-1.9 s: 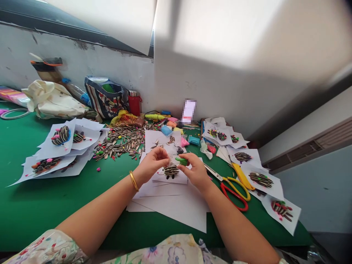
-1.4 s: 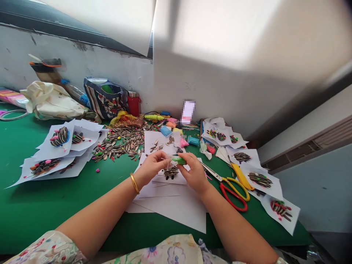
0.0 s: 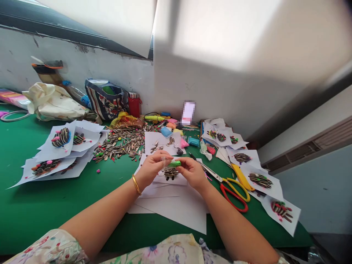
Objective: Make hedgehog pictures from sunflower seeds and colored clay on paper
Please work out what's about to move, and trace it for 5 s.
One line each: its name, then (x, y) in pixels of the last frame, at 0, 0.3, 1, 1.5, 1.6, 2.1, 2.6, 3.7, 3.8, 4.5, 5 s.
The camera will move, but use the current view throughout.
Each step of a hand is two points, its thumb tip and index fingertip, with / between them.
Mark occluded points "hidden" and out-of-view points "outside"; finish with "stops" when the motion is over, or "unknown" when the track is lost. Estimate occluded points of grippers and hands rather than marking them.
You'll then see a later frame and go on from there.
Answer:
left hand: (171, 160)/(172, 161) (173, 162)/(173, 160) (175, 166)/(177, 163) (175, 167)/(175, 166) (176, 167)/(176, 166) (175, 163)/(174, 163) (177, 165)/(175, 163) (175, 162)/(175, 152) (175, 163)/(175, 154) (174, 162)/(175, 156) (171, 158)/(173, 153)
right hand: (176, 167)/(175, 162) (177, 167)/(177, 161) (180, 164)/(179, 163) (185, 162)/(184, 167) (186, 162)/(186, 166) (186, 161)/(185, 165) (185, 161)/(185, 165) (181, 165)/(183, 165) (181, 164)/(182, 165) (185, 166)/(186, 167) (187, 164)/(188, 166)

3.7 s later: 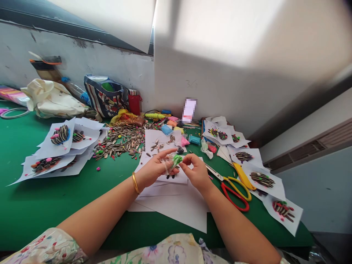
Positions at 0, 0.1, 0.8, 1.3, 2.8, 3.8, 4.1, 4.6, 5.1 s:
clear plastic clay wrapper: (171, 163) (171, 163) (171, 164) (168, 158) (172, 166) (172, 167) (172, 166) (173, 166) (178, 160)
left hand: (175, 161)/(176, 150) (175, 162)/(175, 152) (174, 161)/(176, 154) (171, 157)/(173, 152) (177, 165)/(176, 161) (176, 165)/(174, 161) (176, 165)/(175, 162) (175, 162)/(174, 164) (174, 164)/(169, 162)
right hand: (181, 164)/(183, 163) (182, 163)/(182, 163) (186, 164)/(186, 165) (188, 163)/(188, 164) (180, 164)/(179, 163) (181, 163)/(178, 163) (180, 164)/(178, 164) (184, 159)/(184, 162) (190, 153)/(189, 157)

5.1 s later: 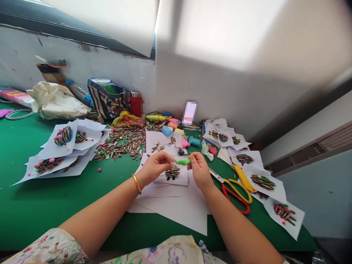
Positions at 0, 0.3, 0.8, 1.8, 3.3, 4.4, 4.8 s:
lump of green clay: (183, 162) (183, 164) (181, 167) (180, 163) (179, 166) (176, 167) (175, 168)
clear plastic clay wrapper: (179, 161) (179, 165) (182, 164) (184, 160) (194, 152) stops
left hand: (175, 165)/(170, 163) (176, 168)/(179, 162) (178, 172)/(175, 175) (174, 164)/(175, 165) (176, 166)/(177, 165) (174, 166)/(178, 165) (176, 169)/(179, 163)
right hand: (191, 155)/(190, 159) (189, 156)/(188, 160) (187, 159)/(186, 162) (190, 156)/(188, 159) (178, 167)/(175, 166) stops

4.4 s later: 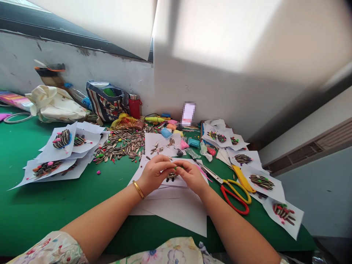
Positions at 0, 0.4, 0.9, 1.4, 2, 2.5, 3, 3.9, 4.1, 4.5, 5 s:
lump of green clay: (175, 169) (174, 169) (174, 168) (174, 170) (177, 168) (180, 168) (186, 157) (186, 164) (190, 168) (188, 168) (186, 168)
tiny bit of green clay: hidden hidden hidden hidden hidden (174, 167) (171, 157) (169, 159) (169, 160) (171, 164) (172, 164)
left hand: (173, 168)/(177, 166) (175, 170)/(178, 164) (174, 170)/(175, 166) (173, 170)/(174, 169) (175, 169)/(175, 166) (172, 165)/(172, 167) (170, 159)/(173, 156) (173, 163)/(171, 157) (170, 159)/(170, 166) (173, 164)/(173, 167) (174, 165)/(170, 167)
right hand: (176, 168)/(172, 166) (175, 169)/(173, 168) (176, 168)/(175, 169) (176, 167)/(175, 172) (176, 169)/(176, 166) (177, 168)/(177, 168) (190, 158)/(186, 155) (186, 163)/(184, 163) (185, 163)/(182, 163) (183, 165)/(178, 163) (182, 166)/(178, 163)

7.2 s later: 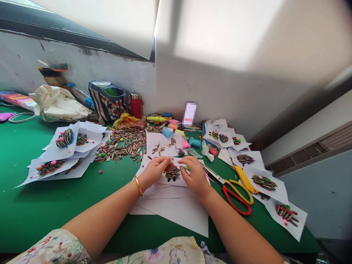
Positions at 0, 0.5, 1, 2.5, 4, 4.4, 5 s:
lump of green clay: (186, 170) hidden hidden hidden (189, 169) (192, 165) (179, 173)
left hand: (173, 158)/(173, 167) (176, 164)/(170, 176) (166, 162)/(165, 163) (166, 169)/(168, 171) (164, 166)/(166, 166) (170, 165)/(169, 166) (176, 169)/(171, 173)
right hand: (183, 167)/(178, 163) (175, 168)/(172, 166) (173, 169)/(171, 168) (173, 169)/(171, 169) (189, 162)/(187, 162) (190, 165)/(189, 165) (177, 172)/(175, 173)

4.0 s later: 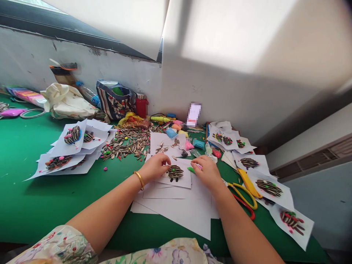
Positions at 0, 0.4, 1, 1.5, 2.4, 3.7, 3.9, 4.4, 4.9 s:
lump of green clay: (192, 169) (195, 166) (182, 173) (184, 174) (186, 176) hidden hidden hidden (193, 170)
left hand: (168, 166)/(170, 166) (173, 165)/(173, 166) (179, 169)/(174, 173) (181, 170)/(174, 176) (177, 172)/(177, 174) (181, 171)/(178, 175) (180, 172)/(180, 173) (178, 167)/(180, 167) (179, 166)/(179, 164)
right hand: (193, 163)/(191, 163) (193, 166)/(193, 165) (180, 173)/(178, 173) (181, 173)/(180, 175) (181, 174)/(179, 175) (182, 174)/(180, 175) (183, 173)/(181, 175) (191, 165)/(189, 166) (188, 165)/(184, 160)

